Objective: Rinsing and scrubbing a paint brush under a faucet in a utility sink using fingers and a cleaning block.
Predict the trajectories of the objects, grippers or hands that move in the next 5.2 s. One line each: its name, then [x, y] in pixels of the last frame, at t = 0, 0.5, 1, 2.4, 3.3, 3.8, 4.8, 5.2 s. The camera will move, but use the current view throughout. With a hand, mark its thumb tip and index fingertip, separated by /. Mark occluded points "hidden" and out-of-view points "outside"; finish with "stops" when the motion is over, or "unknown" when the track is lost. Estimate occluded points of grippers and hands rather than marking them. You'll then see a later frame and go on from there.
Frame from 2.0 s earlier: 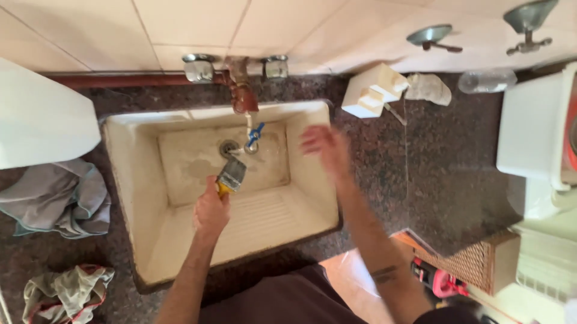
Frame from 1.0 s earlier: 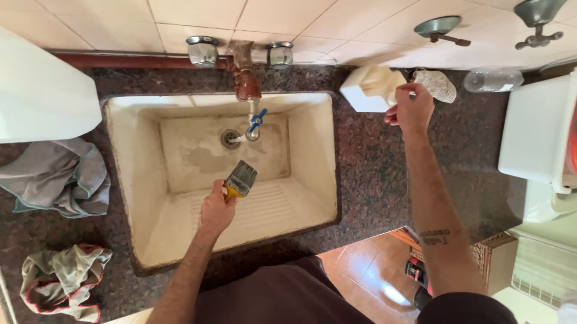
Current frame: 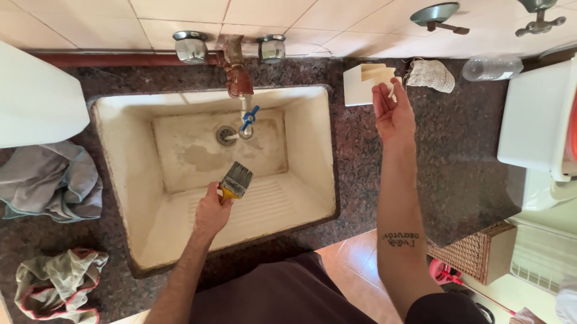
paint brush with yellow handle: [231, 189] [348, 124] [358, 122] [375, 124] [258, 185] [221, 179] [209, 174] [212, 172]
left hand: [231, 200]/[221, 188] [339, 135]/[339, 122] [356, 132]/[355, 121] [370, 136]/[368, 127] [257, 194]/[252, 179] [214, 181]/[219, 174] [199, 175]/[199, 167] [197, 178]/[197, 169]
right hand: [396, 84]/[393, 81] [398, 85]/[394, 82] [399, 86]/[396, 86] [399, 88]/[398, 92] [260, 151]/[248, 155] [235, 161]/[226, 158] [226, 156]/[219, 157] [224, 150]/[224, 155]

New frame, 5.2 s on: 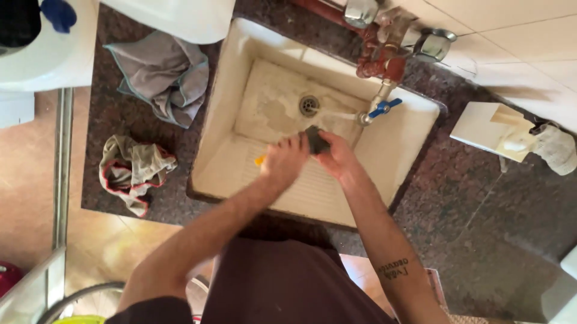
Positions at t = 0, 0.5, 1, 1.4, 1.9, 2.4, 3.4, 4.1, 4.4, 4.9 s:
paint brush with yellow handle: [304, 144] [307, 143] [297, 131] [302, 139] [305, 119] [308, 130] [317, 131] [315, 117] [313, 116] [315, 131]
left hand: [298, 146]/[301, 138] [309, 133]/[313, 129] [290, 128]/[294, 126] [298, 147]/[306, 137] [303, 108]/[304, 108] [306, 130]/[309, 130] [324, 141]/[327, 143] [307, 118]/[311, 119] [303, 123]/[306, 117] [305, 136]/[307, 135]
right hand: [320, 127]/[315, 131] [315, 120]/[309, 120] [311, 112]/[301, 111] [309, 110]/[297, 106] [318, 101]/[312, 101] [311, 105]/[309, 100] [331, 118]/[325, 115] [330, 98]/[316, 102] [326, 95]/[311, 98] [335, 92]/[317, 94]

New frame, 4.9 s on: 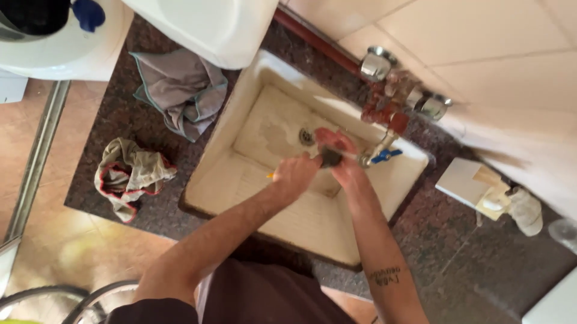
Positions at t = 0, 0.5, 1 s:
paint brush with yellow handle: [316, 163] [301, 177] [292, 176]
left hand: [306, 166]/[307, 166] [302, 178]/[300, 176] [297, 183]/[292, 181]
right hand: [339, 131]/[323, 130] [297, 158]/[285, 166] [285, 160]/[286, 169]

